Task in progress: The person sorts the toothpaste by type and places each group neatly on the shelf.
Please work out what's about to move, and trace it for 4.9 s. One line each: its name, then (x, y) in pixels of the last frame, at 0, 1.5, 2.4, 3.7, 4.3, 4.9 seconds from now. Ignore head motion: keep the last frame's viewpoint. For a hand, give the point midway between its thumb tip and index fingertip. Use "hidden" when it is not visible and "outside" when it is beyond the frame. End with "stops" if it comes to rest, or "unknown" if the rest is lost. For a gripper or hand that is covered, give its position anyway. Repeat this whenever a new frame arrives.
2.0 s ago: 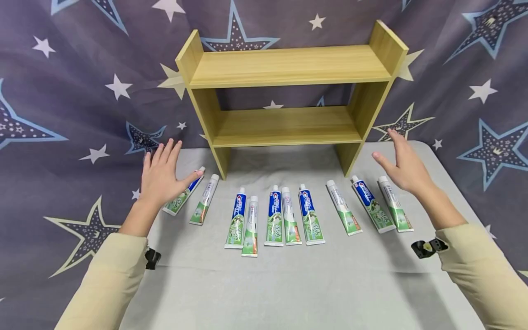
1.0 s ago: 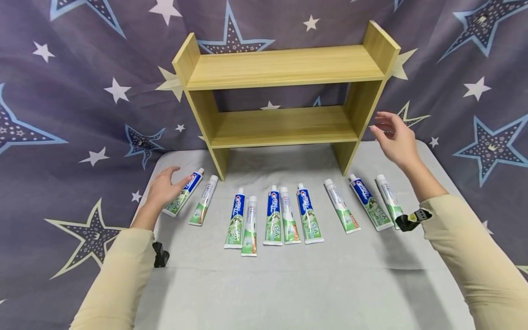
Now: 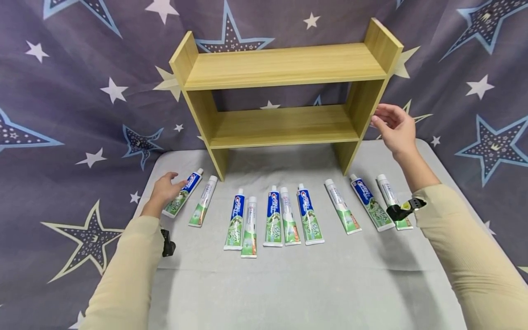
blue and green Crest toothpaste tube: (183, 193) (188, 193) (183, 191) (206, 195) (219, 190) (228, 184)
left hand: (177, 177) (185, 187) (181, 185) (202, 189) (214, 183) (223, 176)

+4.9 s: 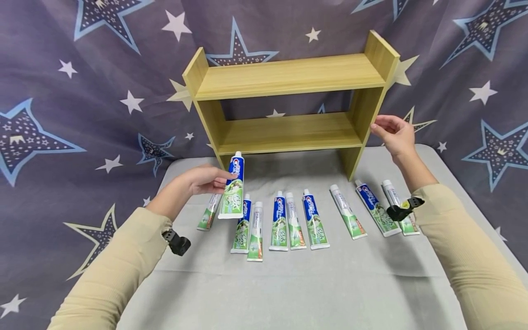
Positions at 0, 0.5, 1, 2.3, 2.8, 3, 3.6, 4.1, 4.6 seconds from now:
blue and green Crest toothpaste tube: (234, 186) (241, 180) (243, 168) (235, 98) (233, 78) (232, 70) (231, 76) (228, 77) (226, 77)
left hand: (230, 179) (237, 172) (240, 160) (235, 92) unknown

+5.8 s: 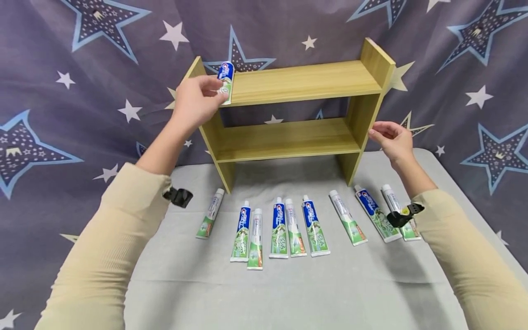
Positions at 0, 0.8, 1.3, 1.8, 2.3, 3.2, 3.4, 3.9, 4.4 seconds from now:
left hand: (220, 91) (210, 155) (204, 180) (202, 188) (203, 199) (207, 204) (208, 206) (209, 209) (210, 211)

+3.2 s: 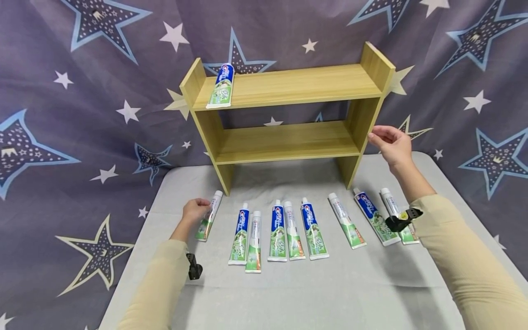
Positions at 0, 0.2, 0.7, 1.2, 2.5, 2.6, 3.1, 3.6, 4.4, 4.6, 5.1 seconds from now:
slim white and green toothpaste tube: (210, 216) (210, 216) (210, 217) (212, 217) (231, 219) (233, 218) (240, 210) (246, 193) (249, 151) (245, 145) (242, 142)
left hand: (205, 206) (206, 208) (207, 211) (209, 213) (227, 213) (229, 212) (238, 205) (245, 187) (245, 148) (238, 144) (239, 138)

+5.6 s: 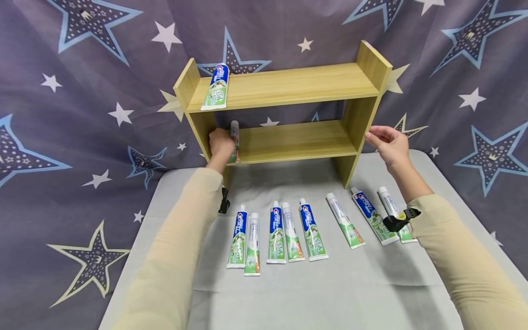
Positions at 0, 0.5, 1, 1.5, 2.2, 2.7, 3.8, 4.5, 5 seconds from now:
slim white and green toothpaste tube: (234, 142) (231, 145) (231, 149) (231, 156) stops
blue and green Crest toothpaste tube: (238, 237) (238, 237) (238, 237) (238, 237) (238, 237) (238, 237) (240, 238) (243, 224) (249, 217)
left hand: (225, 139) (227, 144) (229, 149) (229, 173) (234, 211) (232, 226) (236, 229) (239, 215) (245, 207)

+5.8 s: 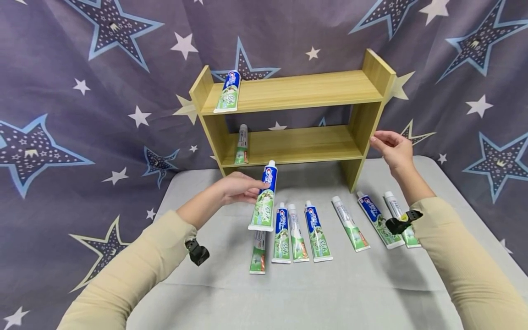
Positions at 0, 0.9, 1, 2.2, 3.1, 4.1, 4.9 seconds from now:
blue and green Crest toothpaste tube: (266, 197) (268, 144) (267, 137) (264, 91) (260, 88) stops
left hand: (260, 188) (264, 134) (264, 128) (252, 77) (252, 77) (241, 97) (250, 191)

